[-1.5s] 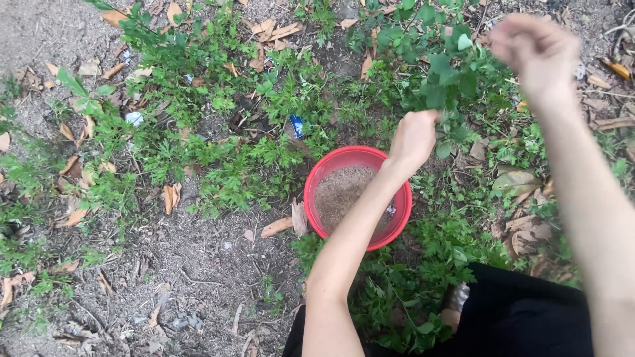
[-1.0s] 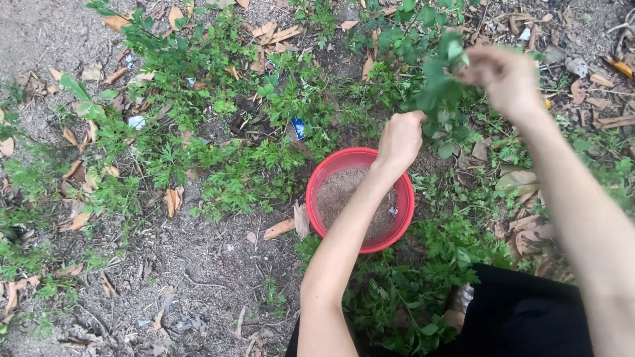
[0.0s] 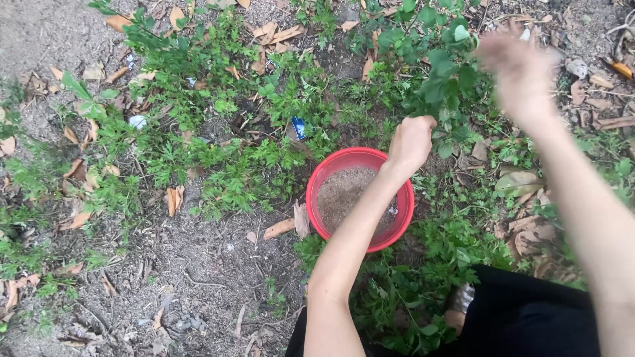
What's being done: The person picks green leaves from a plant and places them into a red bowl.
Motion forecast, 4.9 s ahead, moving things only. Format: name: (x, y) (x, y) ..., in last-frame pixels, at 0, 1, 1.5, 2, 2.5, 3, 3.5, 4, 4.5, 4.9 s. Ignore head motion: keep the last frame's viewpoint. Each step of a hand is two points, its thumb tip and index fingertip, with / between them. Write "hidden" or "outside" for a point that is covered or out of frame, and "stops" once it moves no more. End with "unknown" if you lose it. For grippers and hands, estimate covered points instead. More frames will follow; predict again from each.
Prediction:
left hand: (423, 128)/(434, 122) (406, 43)/(416, 18) (479, 66)/(513, 25) (412, 158)/(420, 151) (376, 202)/(376, 199) (490, 72)/(502, 59) (495, 33)/(494, 39) (456, 47)/(464, 47) (438, 54)/(445, 43) (424, 60)/(427, 48)
right hand: (519, 51)/(497, 42) (504, 91)/(499, 80) (513, 90)/(507, 79) (515, 103)/(511, 93) (513, 109)/(508, 96) (519, 106)/(510, 94) (528, 75)/(511, 76) (481, 49)/(467, 47) (561, 35)/(550, 29) (524, 39)/(508, 39)

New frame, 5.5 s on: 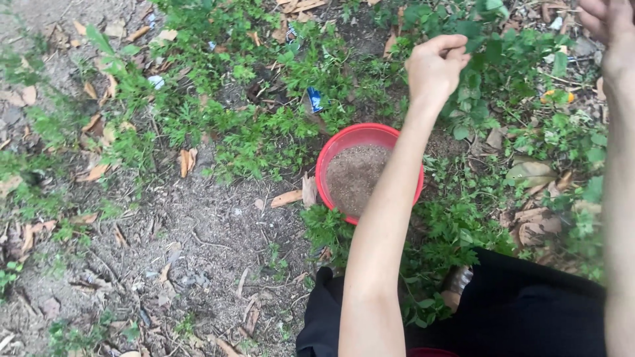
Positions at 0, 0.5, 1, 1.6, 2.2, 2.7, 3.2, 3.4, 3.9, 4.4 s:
left hand: (459, 45)/(464, 35) (468, 43)/(473, 34) (465, 54)/(470, 45) (504, 54)/(521, 40) (479, 45)/(488, 34) (463, 47)/(476, 34) (452, 44)/(462, 33) (449, 43)/(460, 31) (513, 40)/(527, 28) (484, 52)/(497, 41)
right hand: (611, 3)/outside (559, 61)/(562, 35) (511, 79)/(525, 55) (511, 48)/(495, 57) (613, 30)/(606, 24) (574, 6)/outside (481, 57)/(462, 44) (511, 20)/(493, 7) (504, 51)/(488, 58) outside

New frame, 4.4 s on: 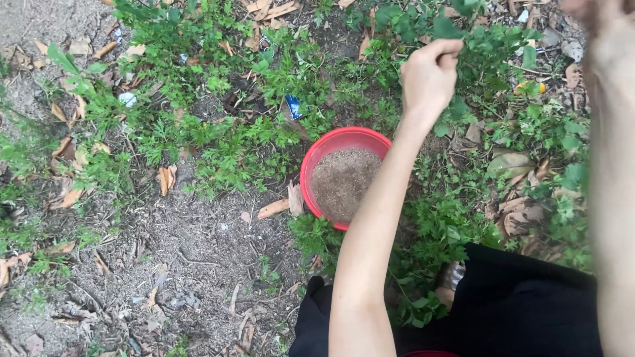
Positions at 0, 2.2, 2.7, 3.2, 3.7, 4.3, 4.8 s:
left hand: (451, 54)/(462, 43) (446, 63)/(455, 47) (510, 2)/outside (501, 15)/(507, 2) (401, 84)/(405, 70) (385, 193)/(382, 193) (435, 85)/(447, 78)

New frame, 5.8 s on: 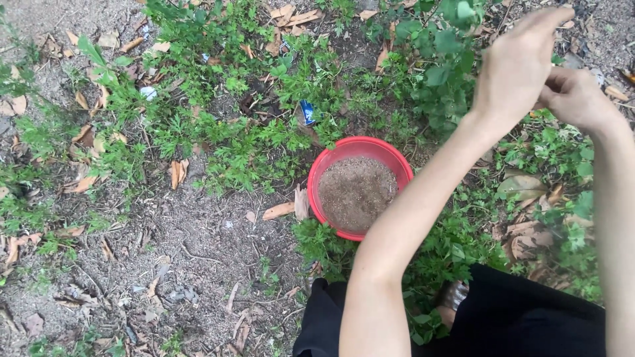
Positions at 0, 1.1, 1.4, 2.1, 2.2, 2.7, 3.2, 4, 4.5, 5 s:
left hand: (537, 38)/(552, 20) (487, 39)/(503, 8) (436, 42)/(445, 31) (571, 56)/(597, 20) (587, 64)/(630, 24) (444, 136)/(449, 138) (377, 201)/(376, 197) (502, 79)/(509, 84) (456, 96)/(465, 91) (450, 90)/(456, 84)
right hand: (533, 86)/(527, 84) (539, 81)/(527, 77) (532, 86)/(521, 81) (543, 96)/(544, 91) (541, 100)/(543, 87) (541, 101)/(533, 92) (534, 102)/(524, 94) (502, 79)/(484, 87) (601, 66)/(585, 62) (533, 51)/(517, 46)

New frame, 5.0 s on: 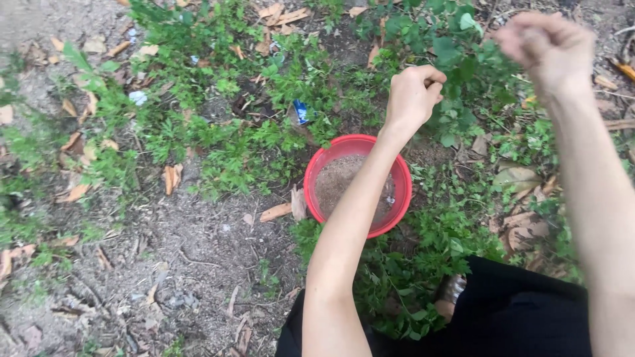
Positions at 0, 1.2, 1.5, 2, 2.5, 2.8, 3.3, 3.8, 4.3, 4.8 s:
left hand: (438, 82)/(444, 76) (438, 80)/(442, 73) (440, 83)/(444, 76) (435, 82)/(440, 74) (467, 78)/(483, 68) (459, 72)/(472, 63) (439, 85)/(450, 75) (438, 95)/(446, 84) (430, 94)/(438, 85) (435, 90)/(445, 81)
right hand: (518, 39)/(501, 34) (607, 8)/(589, 5) (633, 16)/(611, 9) (553, 68)/(545, 65) (470, 76)/(458, 81) (518, 50)/(507, 46) (555, 27)/(546, 13) (524, 29)/(504, 14) (568, 10)/outside (631, 5)/outside

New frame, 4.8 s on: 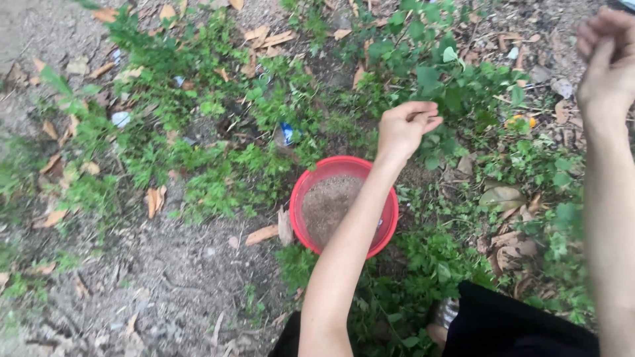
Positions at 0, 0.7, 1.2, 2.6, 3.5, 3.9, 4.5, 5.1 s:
left hand: (424, 112)/(433, 104) (397, 113)/(405, 102) (451, 124)/(464, 109) (413, 124)/(423, 114) (399, 124)/(403, 113) (408, 126)/(414, 117) (384, 126)/(390, 116) (414, 82)/(425, 63)
right hand: (605, 39)/(593, 26) (490, 65)/(476, 64) (462, 119)/(450, 122) (501, 51)/(485, 59) (560, 43)/(536, 35) (564, 49)/(547, 47) (463, 88)/(457, 70) (557, 66)/(540, 63)

